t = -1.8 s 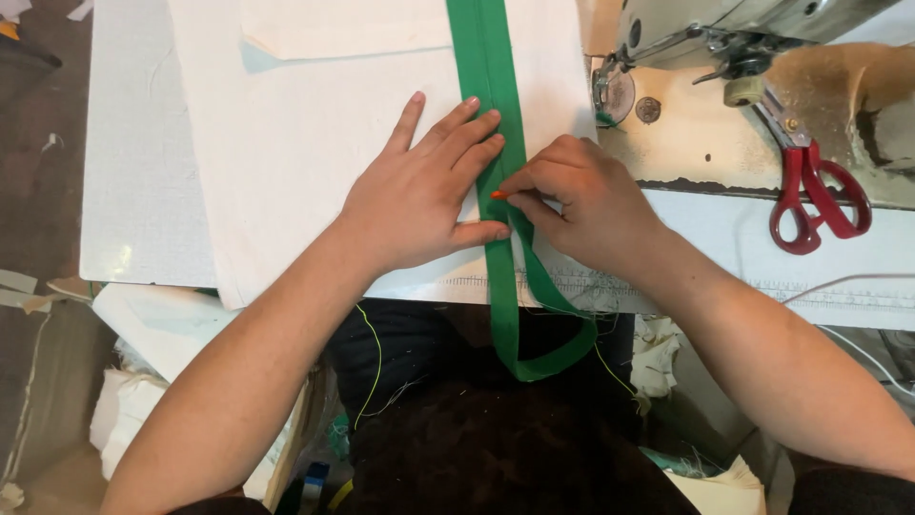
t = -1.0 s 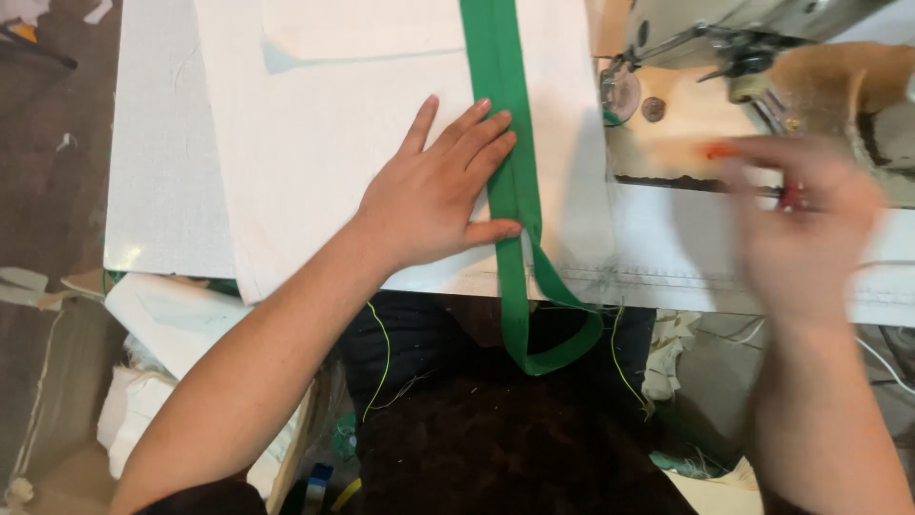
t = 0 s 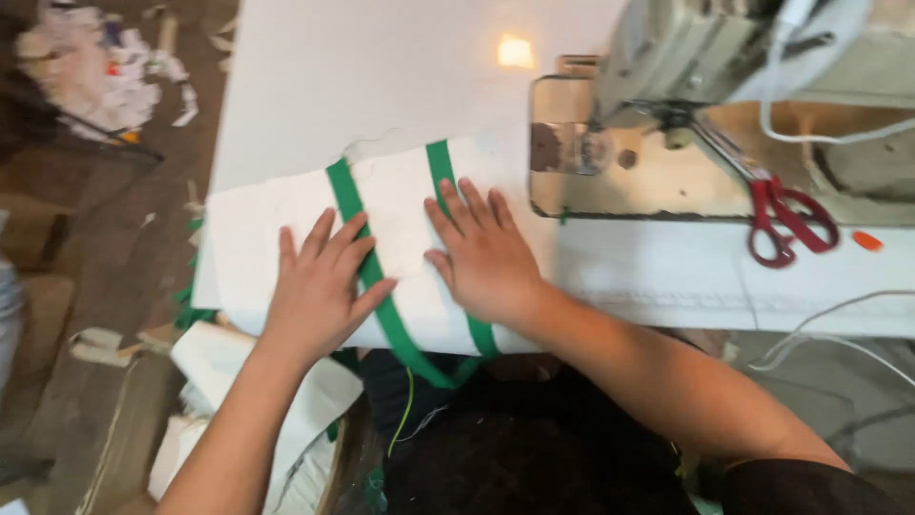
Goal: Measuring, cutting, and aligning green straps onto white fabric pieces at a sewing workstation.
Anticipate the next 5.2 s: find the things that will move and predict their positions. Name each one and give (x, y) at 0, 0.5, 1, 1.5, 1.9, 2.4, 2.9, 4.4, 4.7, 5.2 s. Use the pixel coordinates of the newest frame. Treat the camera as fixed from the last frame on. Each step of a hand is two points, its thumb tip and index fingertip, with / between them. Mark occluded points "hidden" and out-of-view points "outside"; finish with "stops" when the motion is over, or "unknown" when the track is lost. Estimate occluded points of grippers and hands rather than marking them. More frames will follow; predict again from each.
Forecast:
green strap: (375, 279) (550, 245) (546, 254) (544, 250) (545, 250) (611, 251) (591, 250) (586, 260) (584, 264) (616, 255)
large white fabric panel: (389, 255) (559, 248) (568, 247) (565, 241) (566, 240) (630, 240) (620, 239) (647, 254) (651, 253) (666, 248)
small white fabric piece: (307, 222) (500, 197) (486, 213) (487, 214) (490, 213) (549, 230) (541, 228) (560, 226) (565, 227) (595, 224)
left hand: (402, 282)/(380, 240) (572, 279)/(562, 225) (520, 214)/(513, 218) (481, 196)/(483, 180) (497, 175)/(496, 160) (549, 268)/(538, 213) (563, 262)/(552, 201) (511, 180)/(503, 164) (548, 211)/(539, 173) (583, 258)/(567, 191)
right hand: (432, 250)/(431, 200) (584, 245)/(587, 194) (539, 244)/(542, 193) (557, 238)/(541, 196) (557, 237)/(543, 206) (606, 245)/(593, 213) (606, 172)/(598, 165) (592, 238)/(575, 225) (584, 245)/(572, 227) (626, 247)/(614, 223)

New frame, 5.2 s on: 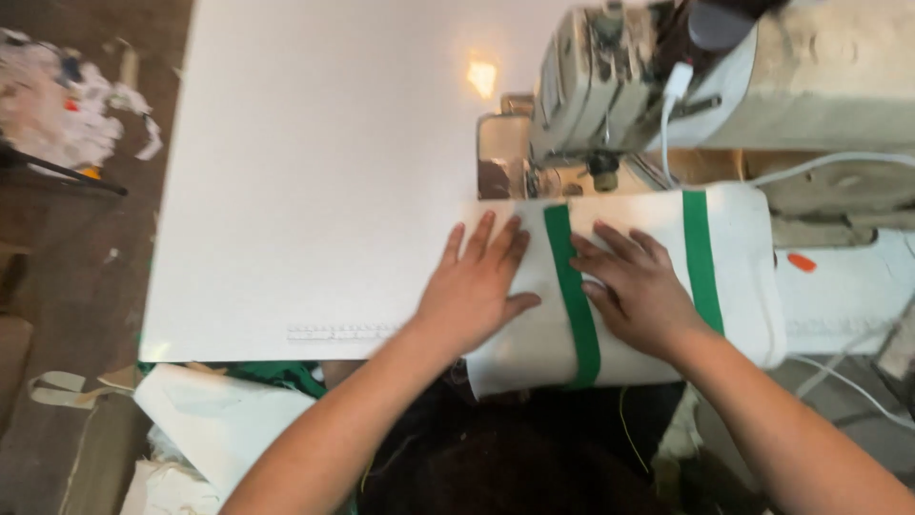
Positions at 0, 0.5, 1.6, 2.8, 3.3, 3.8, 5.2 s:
green strap: (575, 296) (534, 295) (526, 288) (529, 277) (533, 285) (534, 278) (523, 290)
large white fabric panel: (618, 292) (616, 287) (618, 277) (624, 267) (628, 275) (626, 268) (629, 279)
small white fabric piece: (550, 269) (579, 264) (597, 253) (614, 233) (615, 241) (617, 227) (623, 233)
left hand: (541, 303)/(523, 236) (517, 293)/(505, 239) (532, 285)/(516, 219) (538, 263)/(525, 194) (538, 266)/(523, 205) (544, 296)/(518, 241) (538, 246)/(503, 257)
right hand: (585, 287)/(572, 264) (543, 285)/(538, 259) (533, 278)/(527, 225) unknown

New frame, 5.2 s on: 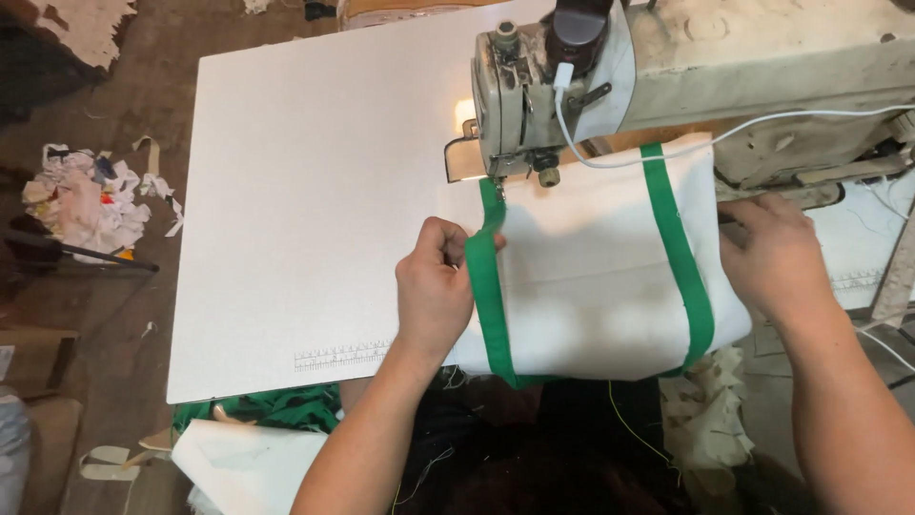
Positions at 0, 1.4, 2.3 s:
red-handled scissors: hidden (734, 237) (865, 262)
left hand: (493, 242)/(462, 256) (487, 270)/(456, 263) (486, 277)/(484, 249)
right hand: (715, 233)/(715, 212) (731, 262)/(738, 246) (843, 307)/(854, 322)

